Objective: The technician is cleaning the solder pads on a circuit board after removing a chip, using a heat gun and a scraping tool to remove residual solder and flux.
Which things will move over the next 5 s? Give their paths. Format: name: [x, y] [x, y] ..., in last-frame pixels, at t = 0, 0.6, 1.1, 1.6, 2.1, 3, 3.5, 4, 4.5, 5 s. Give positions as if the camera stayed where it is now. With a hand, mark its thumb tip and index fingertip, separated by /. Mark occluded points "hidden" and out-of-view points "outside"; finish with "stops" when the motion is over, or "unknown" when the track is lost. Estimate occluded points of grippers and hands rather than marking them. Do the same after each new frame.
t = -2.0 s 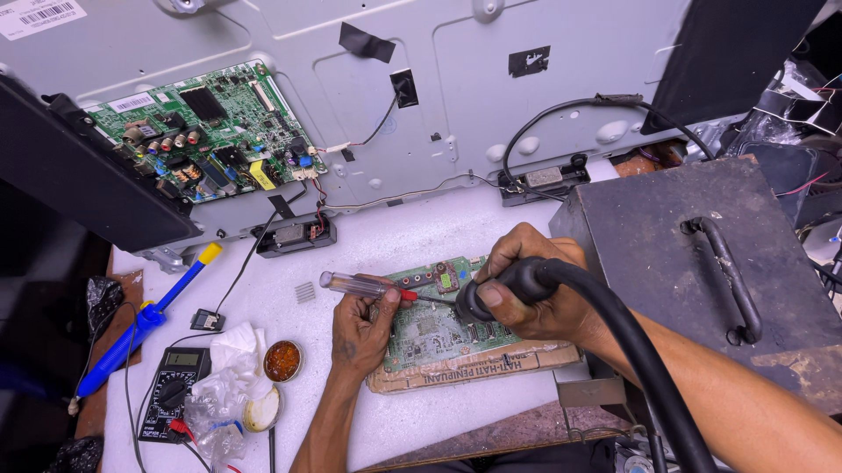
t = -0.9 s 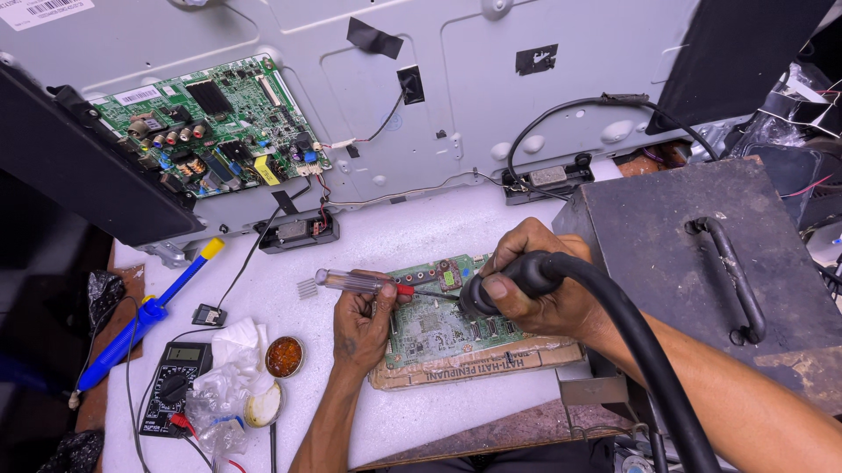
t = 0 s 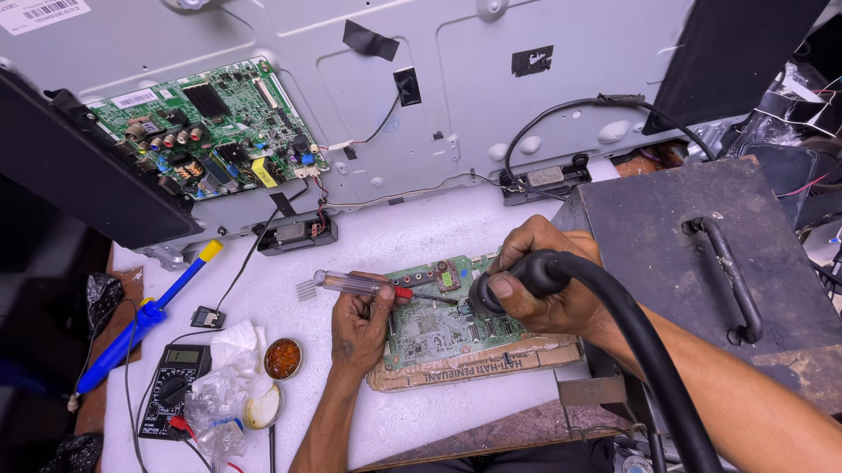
black hot air gun with hose: [533, 275] [526, 288] [526, 278] [521, 287] [527, 274] [528, 278] [519, 293] [525, 282] [519, 290] [523, 281]
right hand: [491, 275]/[508, 270] [486, 288]/[506, 280] [489, 279]/[508, 272] [479, 288]/[499, 280] [488, 274]/[506, 270] [488, 279]/[507, 272] [477, 298]/[498, 287] [486, 283]/[505, 275] [479, 293]/[499, 285] [485, 281]/[506, 278]

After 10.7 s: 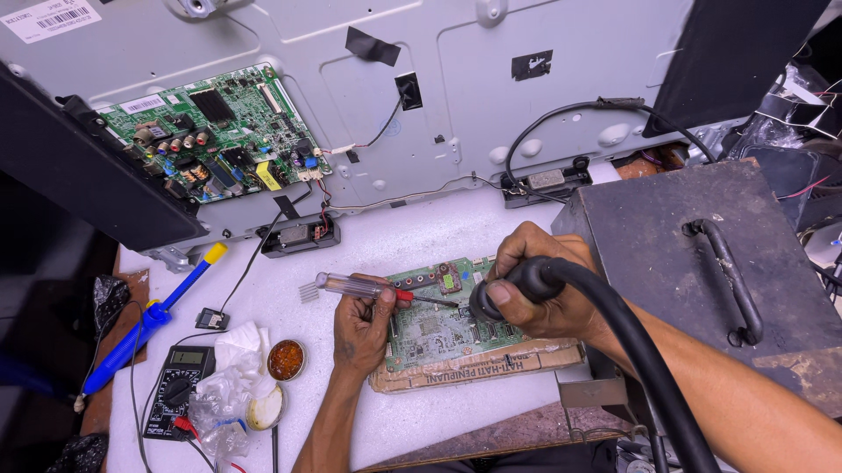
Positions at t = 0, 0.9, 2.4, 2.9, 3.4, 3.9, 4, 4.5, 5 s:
screwdriver with clear handle and red collar: [385, 292] [391, 294] [387, 292] [386, 292] [387, 292] [386, 292] [382, 293] [323, 316] [228, 385]
left hand: [390, 288]/[391, 289] [399, 292]/[399, 291] [393, 290]/[394, 290] [393, 288]/[394, 289] [392, 291]/[394, 290] [391, 290]/[391, 288] [387, 290]/[388, 289] [327, 313]/[325, 308] [238, 379]/[222, 390]

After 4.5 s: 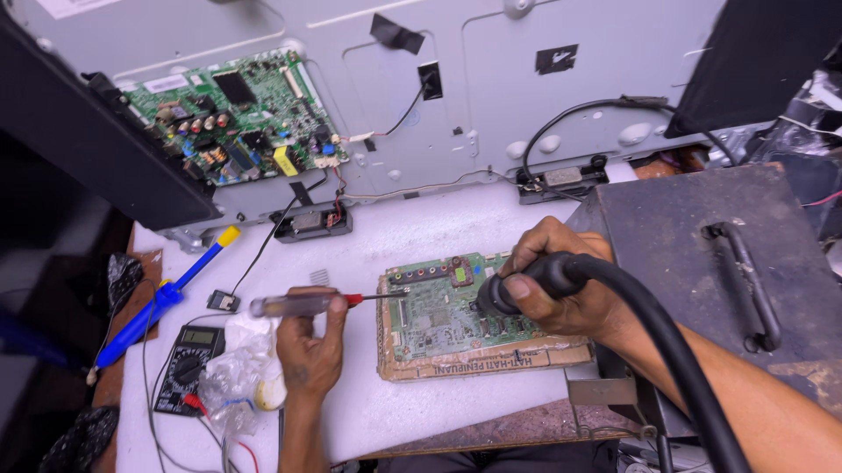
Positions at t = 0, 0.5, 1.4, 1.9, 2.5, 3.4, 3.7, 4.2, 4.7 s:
screwdriver with clear handle and red collar: [334, 302] [238, 365] [246, 367] [373, 294] [409, 277] [407, 297] [408, 305] stops
black hot air gun with hose: [542, 279] [543, 283] [550, 280] [560, 280] [549, 280] stops
left hand: [339, 300]/[337, 295] [248, 360]/[231, 370] [245, 365]/[244, 362] [375, 291]/[376, 289] [417, 272]/[414, 271] [414, 301]/[408, 289] [415, 313]/[408, 301] stops
right hand: [510, 280]/[519, 266] [513, 280]/[523, 263] [520, 277]/[528, 262] [526, 273]/[538, 264] [512, 273]/[529, 269] [509, 271]/[526, 269] [512, 276]/[529, 272] [514, 268]/[531, 265] [509, 274]/[529, 274]

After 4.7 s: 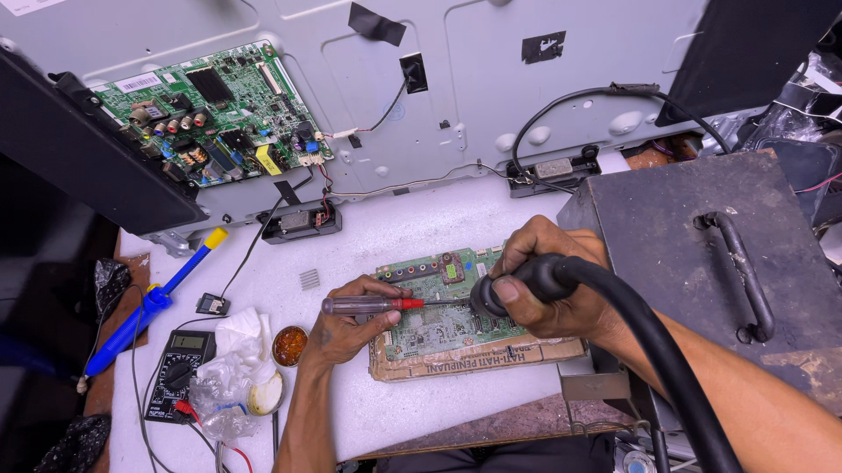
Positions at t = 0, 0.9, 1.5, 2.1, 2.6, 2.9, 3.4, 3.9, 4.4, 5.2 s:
screwdriver with clear handle and red collar: [396, 305] [408, 307] [389, 306] [387, 298] [310, 342] [244, 410] [257, 394] [253, 398] [259, 388] [262, 386]
left hand: [401, 318]/[396, 298] [412, 322]/[410, 300] [392, 319]/[389, 297] [394, 298]/[382, 289] [323, 345]/[306, 332] [259, 408]/[239, 403] [270, 388]/[252, 383] [267, 393]/[247, 389] [272, 386]/[252, 381] [273, 385]/[253, 381]

